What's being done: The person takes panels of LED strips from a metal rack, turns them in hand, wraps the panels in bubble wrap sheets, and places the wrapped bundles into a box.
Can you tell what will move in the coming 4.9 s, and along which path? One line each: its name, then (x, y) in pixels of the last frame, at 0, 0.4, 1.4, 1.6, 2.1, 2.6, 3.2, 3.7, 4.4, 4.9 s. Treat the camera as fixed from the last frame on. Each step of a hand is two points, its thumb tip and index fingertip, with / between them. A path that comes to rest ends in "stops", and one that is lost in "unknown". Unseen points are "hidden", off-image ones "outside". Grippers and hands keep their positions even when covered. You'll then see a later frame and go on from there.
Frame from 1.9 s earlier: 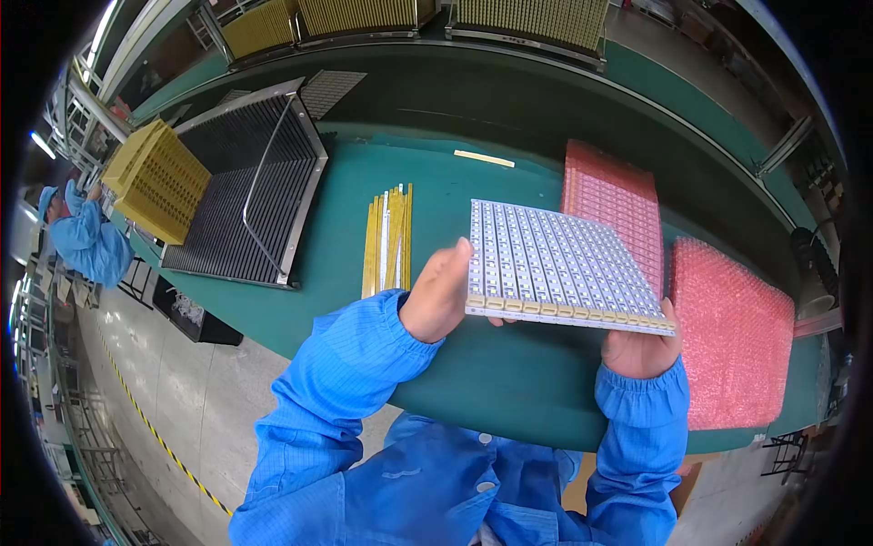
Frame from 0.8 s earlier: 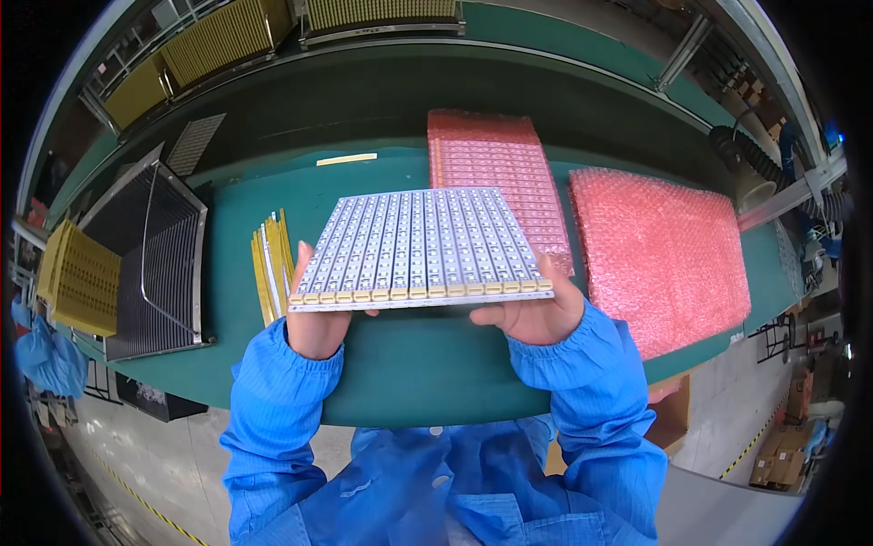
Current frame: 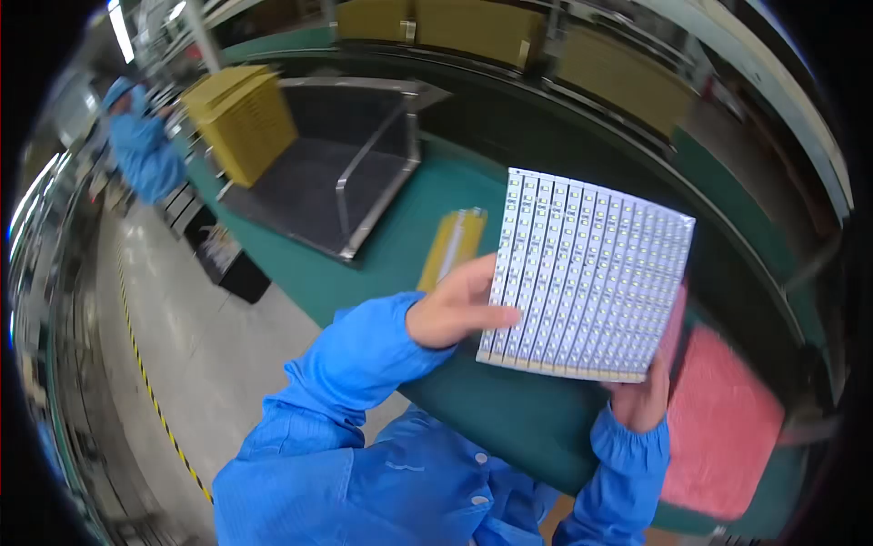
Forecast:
white LED strip panel: (584, 276) (250, 144) (326, 167) (337, 169) (333, 180) (320, 138) (431, 231) (484, 259) (243, 149) (261, 151)
left hand: (514, 315)/(535, 262) (273, 216)/(256, 191) (272, 153)/(249, 132) (331, 107)/(317, 102) (303, 139)/(292, 141) (227, 84)/(238, 99) (413, 185)/(436, 198) (435, 200)/(432, 180) (244, 174)/(242, 167) (259, 174)/(256, 167)
right hand: (659, 358)/(637, 329) (629, 353)/(600, 326) (618, 354)/(590, 333) (567, 365)/(547, 351) (557, 368)/(544, 354) (536, 345)/(518, 326) (478, 282)/(470, 288) (513, 301)/(499, 261) (541, 340)/(533, 312) (538, 333)/(527, 311)

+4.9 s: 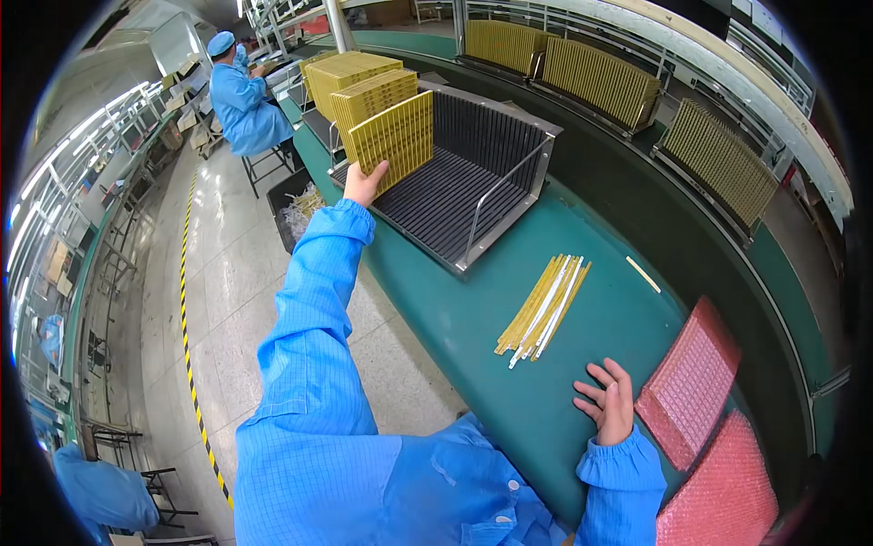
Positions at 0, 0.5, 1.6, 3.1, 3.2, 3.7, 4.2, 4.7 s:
white LED strip panel: (394, 142) (402, 142) (443, 119) (575, 357) (572, 353) (562, 320) (639, 283) (616, 183)
thin white edge strip: hidden hidden hidden (638, 284) (631, 268) hidden hidden hidden
left hand: (386, 162)/(384, 155) (394, 172)/(389, 160) (416, 138)/(433, 118) (536, 382)/(578, 378) (535, 392)/(569, 391) (553, 305)/(579, 295) (617, 273)/(624, 254) (632, 199)/(625, 191)
right hand: (618, 381)/(609, 361) (617, 382)/(607, 363) (613, 388)/(608, 370) (611, 321)/(600, 305) (607, 313)/(592, 299) (631, 366)/(616, 339) (672, 371)/(664, 350) (620, 376)/(628, 355)

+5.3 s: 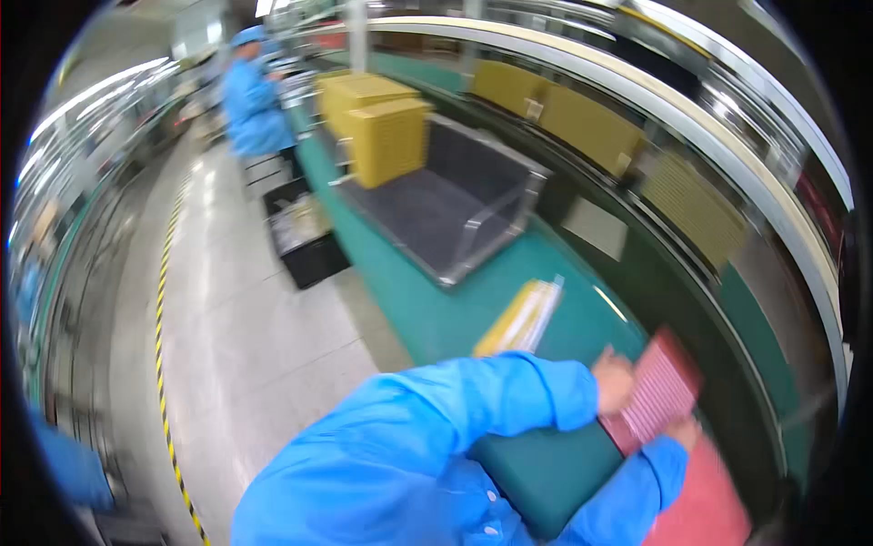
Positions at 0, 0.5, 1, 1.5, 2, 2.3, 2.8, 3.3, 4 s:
white LED strip panel: hidden hidden hidden hidden hidden (678, 542) outside outside outside
pink bubble wrap sheet: (656, 389) (684, 371) (677, 376) (656, 387) (685, 447) (687, 510) (690, 527) (705, 537) (695, 531)
left hand: (619, 396)/(620, 385) (652, 387)/(661, 366) (641, 385)/(657, 379) (640, 386)/(652, 367) (649, 487)/(665, 477) (674, 466)/(673, 471) (670, 502)/(673, 502) (652, 530)/(675, 525) outside/(661, 543)
right hand: (678, 417)/(685, 419) (709, 400)/(717, 399) (698, 434)/(733, 405) (698, 429)/(735, 414) (659, 506)/(688, 479) outside outside outside unknown

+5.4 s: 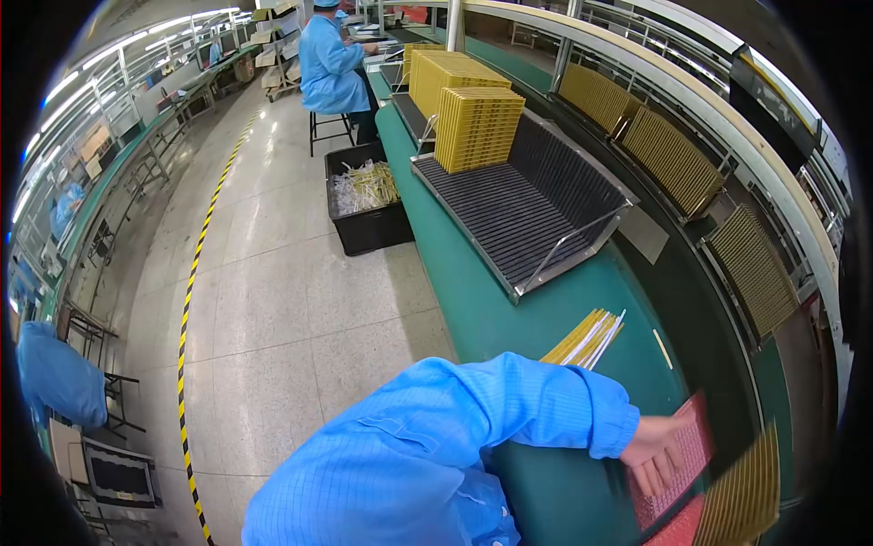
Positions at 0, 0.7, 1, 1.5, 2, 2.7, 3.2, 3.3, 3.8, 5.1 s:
white LED strip panel: (741, 494) (666, 431) (680, 435) (678, 440) (674, 440) (677, 440) (677, 441) stops
left hand: (692, 415)/(679, 467) (676, 394)/(689, 401) (666, 392)/(674, 421) (660, 391)/(669, 419) (646, 424)/(653, 434) (629, 487)/(647, 481) (625, 485)/(647, 478) (625, 486)/(646, 479) (625, 488)/(651, 480) (618, 489)/(650, 476)
right hand: (724, 535)/(732, 532) (678, 486)/(686, 461) (680, 495)/(688, 474) (678, 496)/(680, 476) (682, 494)/(684, 474) (684, 494)/(686, 473) (680, 496)/(686, 477) stops

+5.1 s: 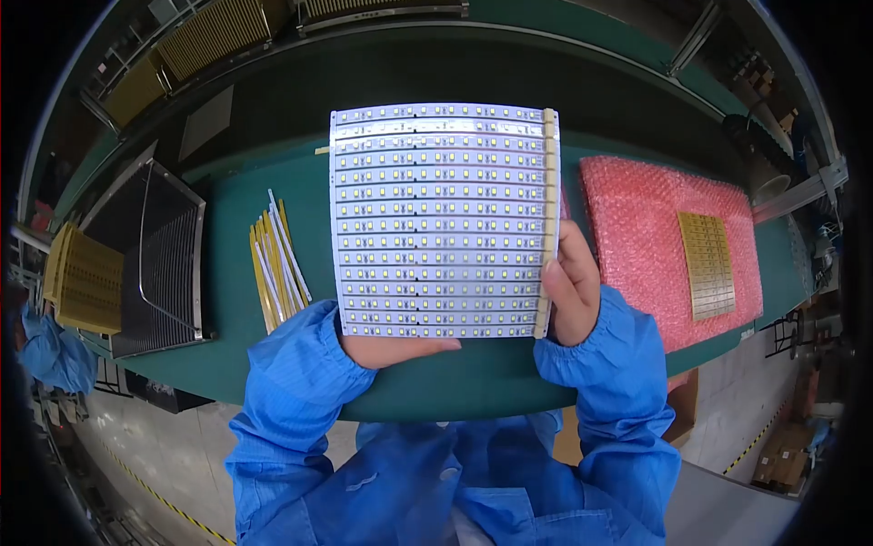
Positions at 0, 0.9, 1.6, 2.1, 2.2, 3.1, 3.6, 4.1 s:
white LED strip panel: (445, 221) (426, 215) (427, 229) (419, 236) (418, 237) (415, 234) (442, 212) (440, 242)
left hand: (452, 344)/(468, 281) (327, 248)/(370, 233) (333, 294)/(375, 225) (324, 296)/(373, 230) (322, 297)/(371, 232) (286, 282)/(351, 231) (321, 224)/(369, 207) (305, 238)/(398, 223)
right hand: (547, 261)/(527, 224) (558, 215)/(523, 198) (525, 231)/(506, 207) (524, 233)/(505, 210) (524, 233)/(504, 210) (528, 237)/(507, 209) (557, 234)/(528, 200) (578, 229)/(512, 214)

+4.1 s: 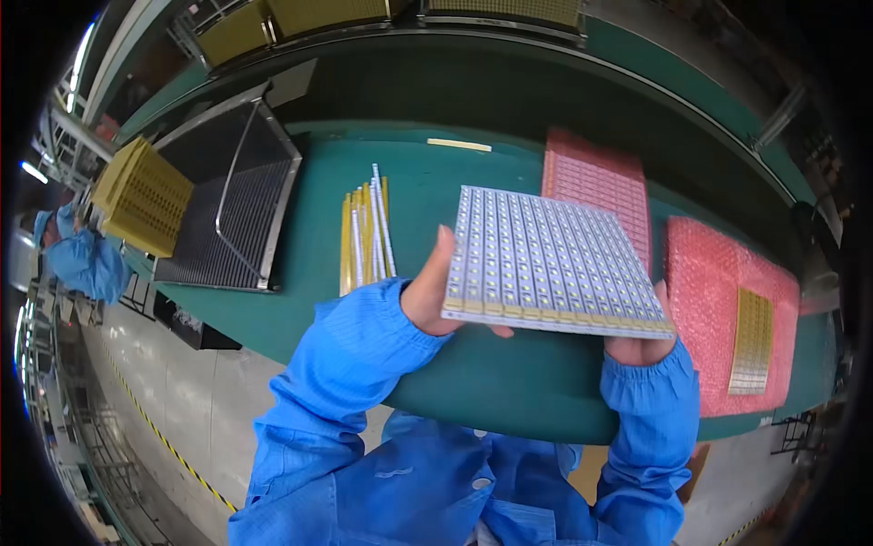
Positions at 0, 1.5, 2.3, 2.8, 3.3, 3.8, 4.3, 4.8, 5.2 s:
white LED strip panel: (552, 262) (554, 271) (98, 233) (204, 211) (210, 208) (229, 212) (143, 198) (296, 235) (319, 264)
thin white edge strip: (385, 220) (385, 220) (385, 220) (385, 220) (385, 220) (385, 220) (385, 220) (414, 223) hidden
left hand: (429, 221)/(517, 233) (416, 215)/(508, 224) (134, 295)/(124, 277) (213, 255)/(208, 237) (171, 169)/(163, 170) (184, 194)/(177, 203) (73, 218)/(90, 219) (255, 216)/(277, 225) (257, 230)/(280, 227)
right hand: (666, 282)/(615, 253) (657, 296)/(613, 265) (615, 275)/(567, 277) (609, 276)/(567, 280) (582, 284)/(545, 295) (575, 287)/(544, 299) (514, 314)/(484, 309) (388, 266)/(377, 270) (369, 283)/(353, 265)

